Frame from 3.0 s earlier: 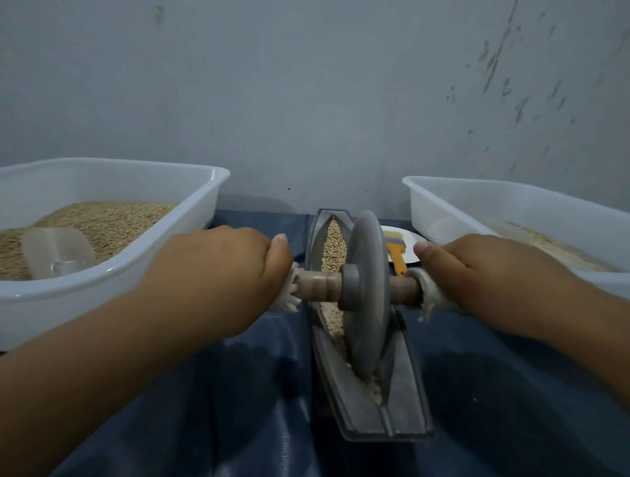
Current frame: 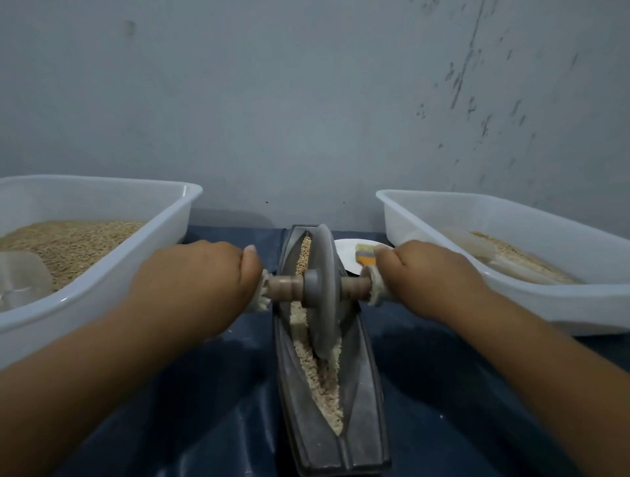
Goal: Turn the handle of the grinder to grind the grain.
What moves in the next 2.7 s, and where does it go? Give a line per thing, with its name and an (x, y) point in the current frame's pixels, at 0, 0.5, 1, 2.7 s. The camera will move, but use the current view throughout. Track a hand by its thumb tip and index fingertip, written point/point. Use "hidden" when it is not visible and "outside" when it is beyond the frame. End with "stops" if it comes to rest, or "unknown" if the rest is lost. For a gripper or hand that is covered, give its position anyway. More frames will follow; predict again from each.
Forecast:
metal grinding wheel with wooden axle handles: (323, 288) (326, 295) (313, 275) (329, 310)
left hand: (233, 288)/(260, 232) (241, 296)/(265, 238) (229, 282)/(246, 228) (237, 307)/(268, 255)
right hand: (384, 241)/(397, 266) (382, 254)/(401, 290) (371, 225)/(378, 261) (379, 259)/(411, 299)

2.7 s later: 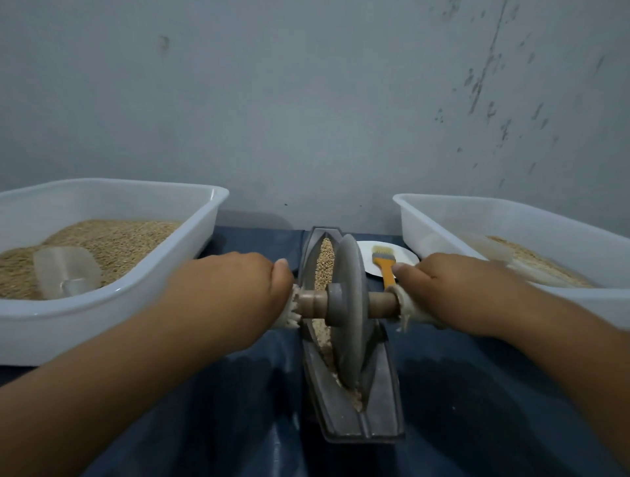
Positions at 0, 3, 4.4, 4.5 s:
metal grinding wheel with wooden axle handles: (348, 306) (337, 272) (357, 304) (355, 306)
left hand: (264, 301)/(292, 253) (274, 263)/(292, 217) unknown
right hand: (396, 259)/(426, 298) (391, 230)/(409, 261) (396, 272)/(415, 299) (393, 271)/(425, 308)

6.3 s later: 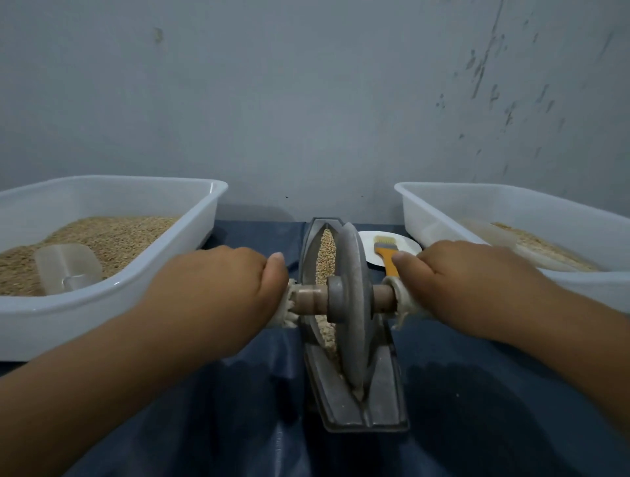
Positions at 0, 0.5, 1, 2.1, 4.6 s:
metal grinding wheel with wooden axle handles: (351, 301) (336, 262) (345, 290) (340, 258) (345, 278)
left hand: (280, 256)/(222, 278) (269, 260)/(280, 225) (262, 292)/(282, 253) (268, 251)/(280, 216) (264, 266)/(284, 231)
right hand: (396, 250)/(428, 292) (380, 221)/(399, 254) (388, 244)/(415, 282) (380, 220)/(394, 256) (389, 236)/(404, 274)

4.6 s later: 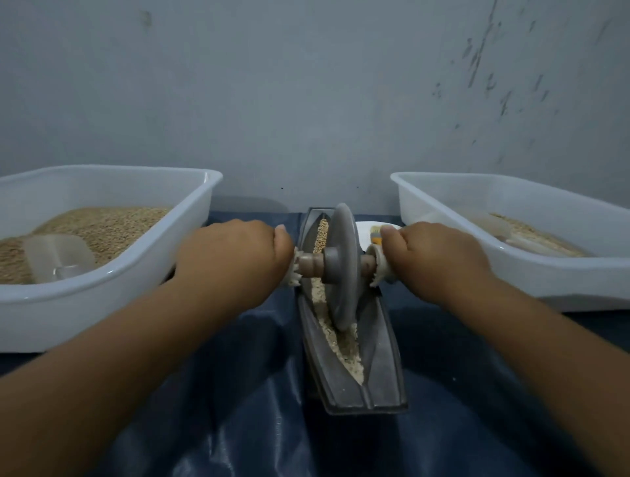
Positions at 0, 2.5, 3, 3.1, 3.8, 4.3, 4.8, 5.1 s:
metal grinding wheel with wooden axle handles: (343, 266) (346, 286) (341, 273) (350, 288) (331, 258) (342, 272) (345, 274) (348, 285)
right hand: (387, 224)/(401, 262) (393, 236)/(422, 274) (391, 225)/(415, 262) (404, 238)/(433, 280) (390, 218)/(401, 247) (408, 222)/(420, 250) (406, 230)/(423, 267) (408, 232)/(434, 271)

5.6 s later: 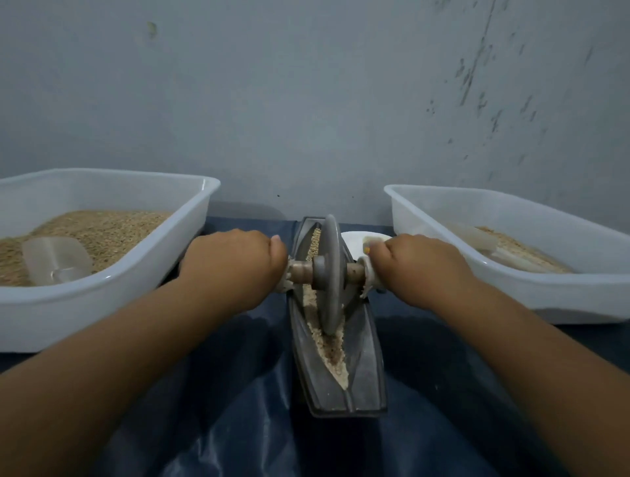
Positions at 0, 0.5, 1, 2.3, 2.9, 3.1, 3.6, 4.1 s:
metal grinding wheel with wooden axle handles: (331, 273) (335, 265) (332, 265) (332, 273) (341, 289) (341, 284) (322, 276) (328, 269)
left hand: (257, 270)/(273, 233) (274, 236)/(273, 222) (268, 247)/(279, 222) (257, 262)/(274, 231) (257, 268)/(271, 241) (268, 253)/(271, 240) (246, 280)/(260, 242) (260, 265)/(269, 236)
right hand: (380, 242)/(393, 257) (382, 237)/(388, 271) (378, 252)/(391, 255) (385, 254)/(392, 270) (417, 283)/(411, 274) (405, 282)/(394, 264) (384, 271)/(377, 243) (388, 270)/(381, 242)

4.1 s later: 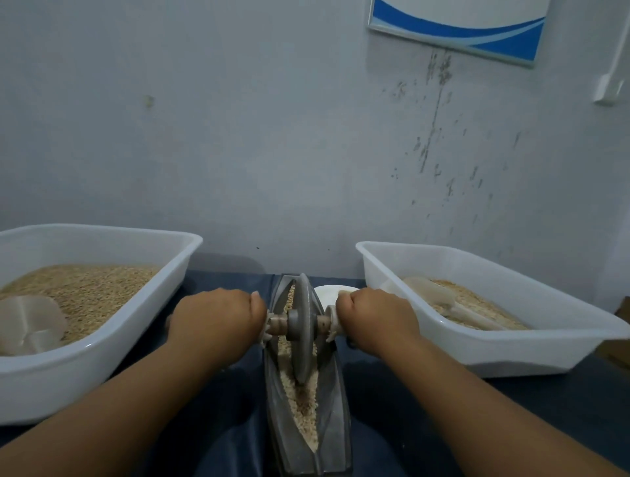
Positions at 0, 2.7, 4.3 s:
metal grinding wheel with wooden axle handles: (302, 327) (305, 349) (313, 363)
left hand: (237, 323)/(248, 295) (233, 342)/(255, 303) (238, 345)/(230, 342)
right hand: (359, 326)/(352, 300) (360, 312)/(367, 316) (367, 318)/(397, 352)

